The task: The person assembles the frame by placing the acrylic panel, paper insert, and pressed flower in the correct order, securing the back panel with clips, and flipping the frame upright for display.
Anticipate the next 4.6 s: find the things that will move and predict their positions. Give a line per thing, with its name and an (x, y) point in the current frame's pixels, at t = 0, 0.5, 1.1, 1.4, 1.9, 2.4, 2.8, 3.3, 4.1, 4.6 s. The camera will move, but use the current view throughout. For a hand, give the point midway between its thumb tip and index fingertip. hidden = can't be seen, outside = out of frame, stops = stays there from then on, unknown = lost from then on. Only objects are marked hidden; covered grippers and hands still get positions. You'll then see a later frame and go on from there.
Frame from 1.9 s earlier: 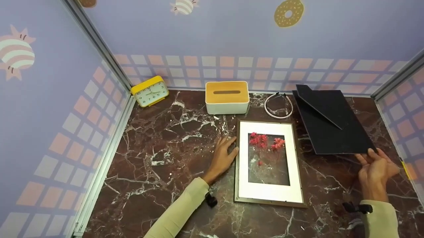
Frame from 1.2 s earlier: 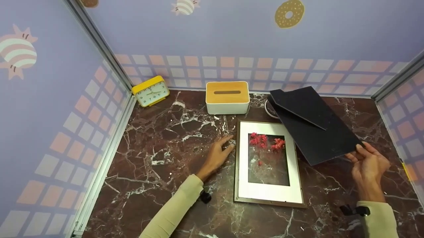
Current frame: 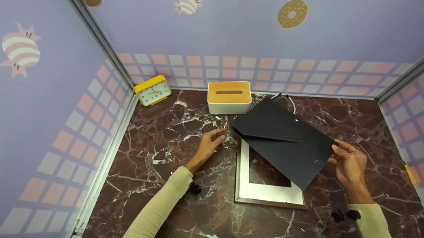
black back panel with stand: (284, 142) (275, 151) (270, 157) (270, 161) (269, 163) (269, 166) (269, 163) (268, 154) (265, 138) (266, 130)
right hand: (330, 140) (321, 142) (315, 144) (314, 144) (313, 144) (312, 144) (310, 141) (312, 141) (313, 145) (297, 144)

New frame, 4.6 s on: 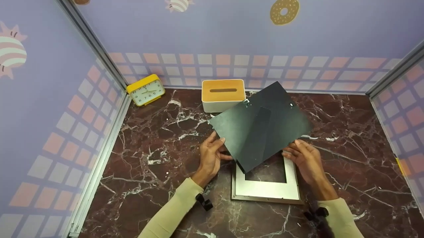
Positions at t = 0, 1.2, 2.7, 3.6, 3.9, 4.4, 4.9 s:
black back panel with stand: (261, 127) (273, 127) (267, 155) stops
left hand: (218, 132) (223, 136) (233, 143) (236, 147) stops

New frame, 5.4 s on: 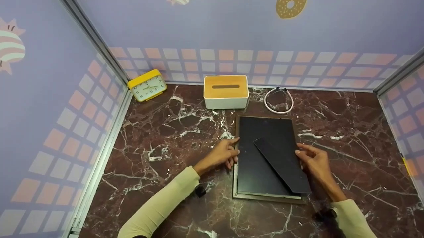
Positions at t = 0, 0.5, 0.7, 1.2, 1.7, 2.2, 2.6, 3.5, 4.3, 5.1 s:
right hand: (293, 145) (293, 145) (293, 146) (293, 147) (292, 147) (291, 152) (291, 152) (292, 152) (291, 178) (292, 176)

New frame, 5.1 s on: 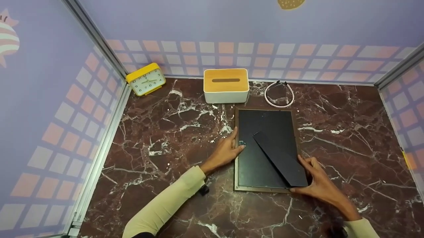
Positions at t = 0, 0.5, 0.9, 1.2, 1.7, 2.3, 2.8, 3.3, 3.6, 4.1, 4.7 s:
right hand: (292, 170) (292, 169) (295, 178) (294, 178) (291, 175) (290, 174) (294, 172) (291, 171) (290, 170) (290, 166) (282, 179)

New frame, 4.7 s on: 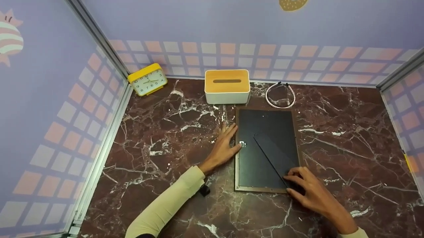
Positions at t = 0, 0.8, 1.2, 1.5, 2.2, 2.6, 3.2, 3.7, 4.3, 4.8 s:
right hand: (282, 181) (282, 174) (263, 175) (250, 179) (248, 180) (248, 179) (242, 167) (240, 162) (240, 162) (269, 156)

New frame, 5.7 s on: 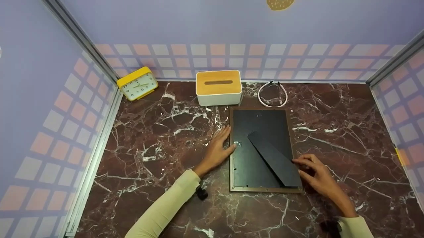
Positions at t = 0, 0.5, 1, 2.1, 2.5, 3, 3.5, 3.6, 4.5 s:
left hand: (231, 133) (231, 133) (231, 133) (231, 133) (230, 133) (232, 133) (231, 134) (232, 134) (233, 119)
right hand: (292, 164) (293, 165) (293, 164) (283, 135) (285, 137) stops

